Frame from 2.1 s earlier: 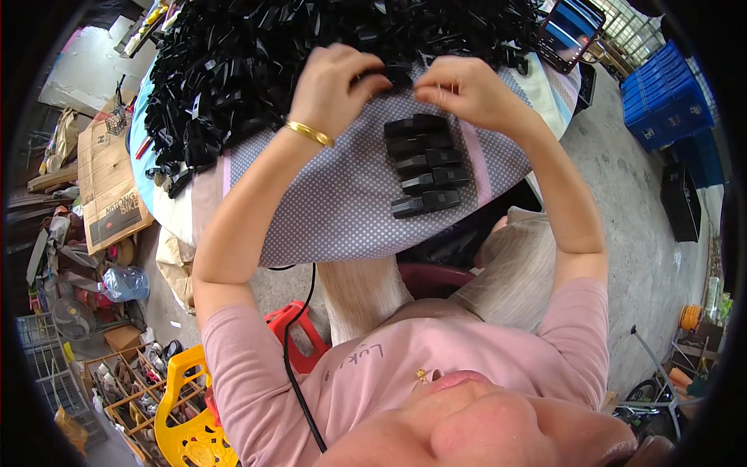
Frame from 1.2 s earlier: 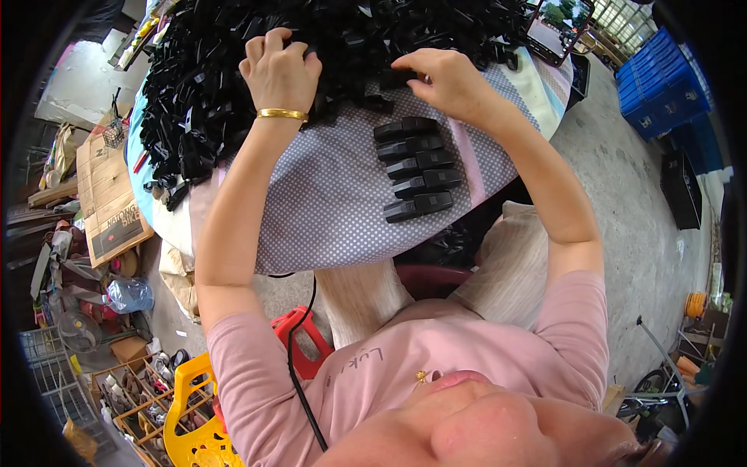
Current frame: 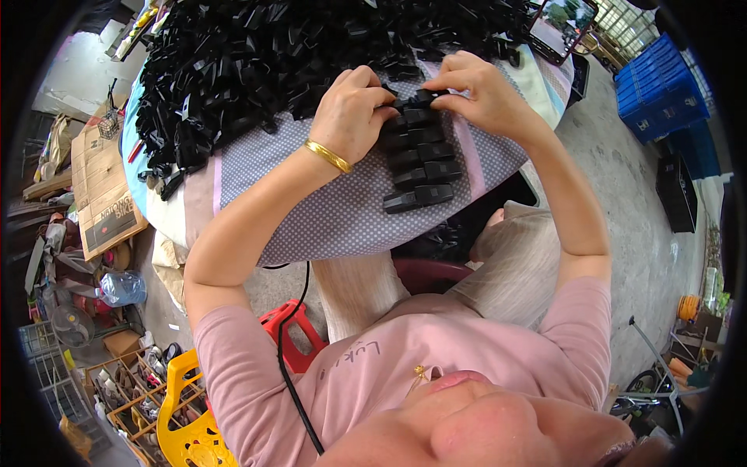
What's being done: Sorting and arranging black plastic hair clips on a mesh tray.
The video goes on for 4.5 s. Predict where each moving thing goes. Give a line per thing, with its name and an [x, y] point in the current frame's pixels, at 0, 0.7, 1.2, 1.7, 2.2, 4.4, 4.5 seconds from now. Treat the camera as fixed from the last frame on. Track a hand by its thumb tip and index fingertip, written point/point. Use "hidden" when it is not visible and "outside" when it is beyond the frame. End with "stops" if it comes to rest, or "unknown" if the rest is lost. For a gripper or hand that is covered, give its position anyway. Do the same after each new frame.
black plastic hair clip: [406, 104] [407, 105] [408, 105] hidden hidden [405, 130] [405, 130]
left hand: [388, 110]/[386, 100] [391, 112]/[389, 100] [389, 114]/[387, 105] [390, 109]/[385, 100] [390, 109]/[404, 91] [347, 35]/[342, 27] [342, 33]/[337, 24]
right hand: [437, 104]/[428, 88] [425, 113]/[417, 97] [415, 112]/[407, 95] [427, 115]/[413, 94] [431, 118]/[420, 95] [394, 103]/[380, 91] [391, 91]/[379, 78]

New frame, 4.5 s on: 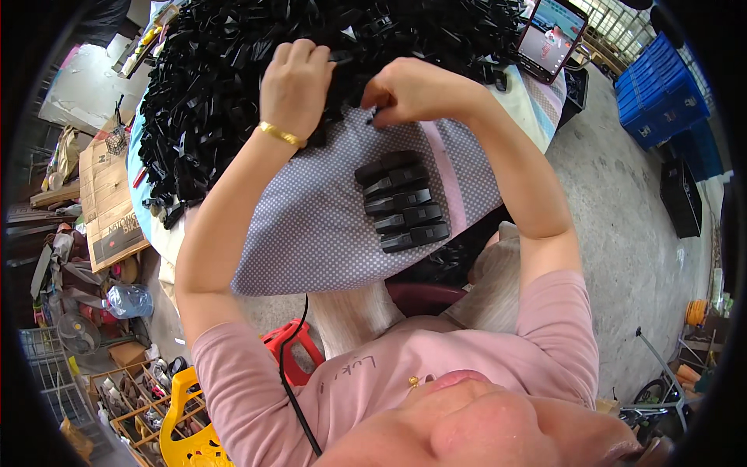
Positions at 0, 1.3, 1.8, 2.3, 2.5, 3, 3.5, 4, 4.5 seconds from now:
black plastic hair clip: [337, 57] [330, 152] [335, 151] [336, 150] [339, 154] [350, 162] stops
black plastic hair clip: hidden hidden hidden hidden hidden hidden [260, 77] [314, 158] [329, 146]
left hand: [326, 67]/[320, 58] [326, 162]/[318, 151] [326, 163]/[316, 152] [327, 160]/[319, 150] [332, 168]/[325, 156] [268, 78]/[254, 65] [249, 86]/[248, 73] [294, 156]/[307, 146] [307, 161]/[312, 139]
right hand: [374, 125]/[363, 111] [360, 149]/[349, 130] [367, 139]/[359, 121] [354, 153]/[348, 135] [351, 158]/[348, 144] [321, 147]/[297, 131] [325, 117]/[327, 101] [330, 134]/[323, 118] [368, 139]/[359, 125]

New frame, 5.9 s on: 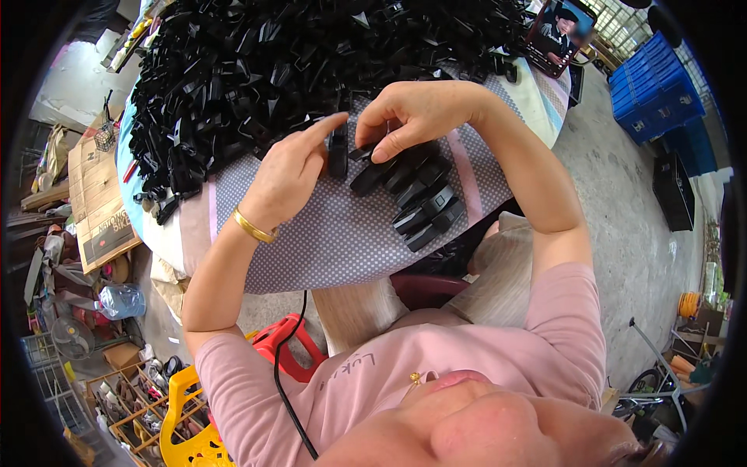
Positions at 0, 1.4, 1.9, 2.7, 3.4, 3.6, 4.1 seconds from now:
black plastic hair clip: [337, 149] [326, 149] [353, 172] stops
black plastic hair clip: hidden hidden hidden [272, 85] [337, 129] [344, 128] [337, 133]
left hand: [321, 157]/[337, 124] [332, 158]/[324, 148] [291, 98]/[289, 79] [273, 91]/[275, 72] [325, 143]/[331, 123] [338, 143]/[334, 128] [333, 147]/[326, 133]
right hand: [372, 163]/[361, 148] [358, 142]/[348, 125] [329, 140]/[319, 116] [357, 135]/[343, 122] [362, 126]/[350, 108] [372, 125]/[362, 107] [364, 127]/[357, 110]

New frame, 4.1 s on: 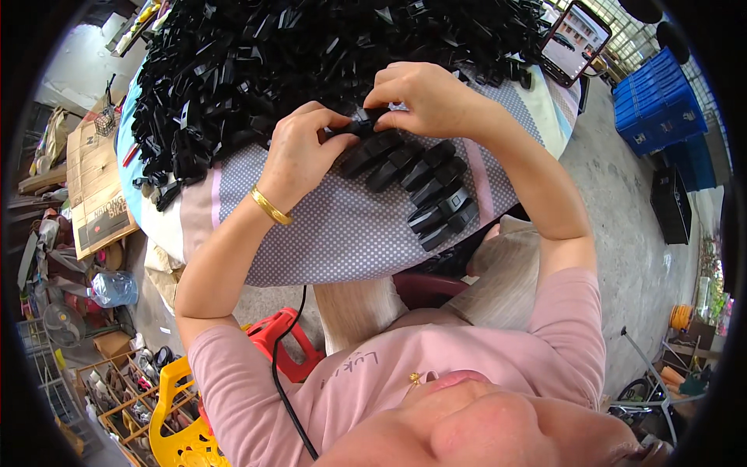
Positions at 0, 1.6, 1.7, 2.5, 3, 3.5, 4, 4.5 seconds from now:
black plastic hair clip: [354, 126] [397, 145] stops
black plastic hair clip: hidden hidden hidden [269, 48] [259, 47] [352, 124] [352, 120] [353, 140]
small black plastic clip piece: hidden hidden hidden [380, 100] [395, 105] [391, 79] [381, 105] [386, 126]
left hand: [347, 140]/[340, 125] [303, 68]/[279, 58] [304, 62]/[279, 54] [262, 56]/[255, 57] [251, 50]/[244, 44] [338, 110]/[343, 112] [346, 130]/[342, 108] [339, 140]/[350, 118]
right hand: [380, 122]/[374, 104] [364, 102]/[353, 92] [366, 100]/[354, 90] [377, 114]/[367, 102] [391, 123]/[383, 103] [382, 91]/[381, 70] [377, 116]/[368, 96] [392, 147]/[379, 127]

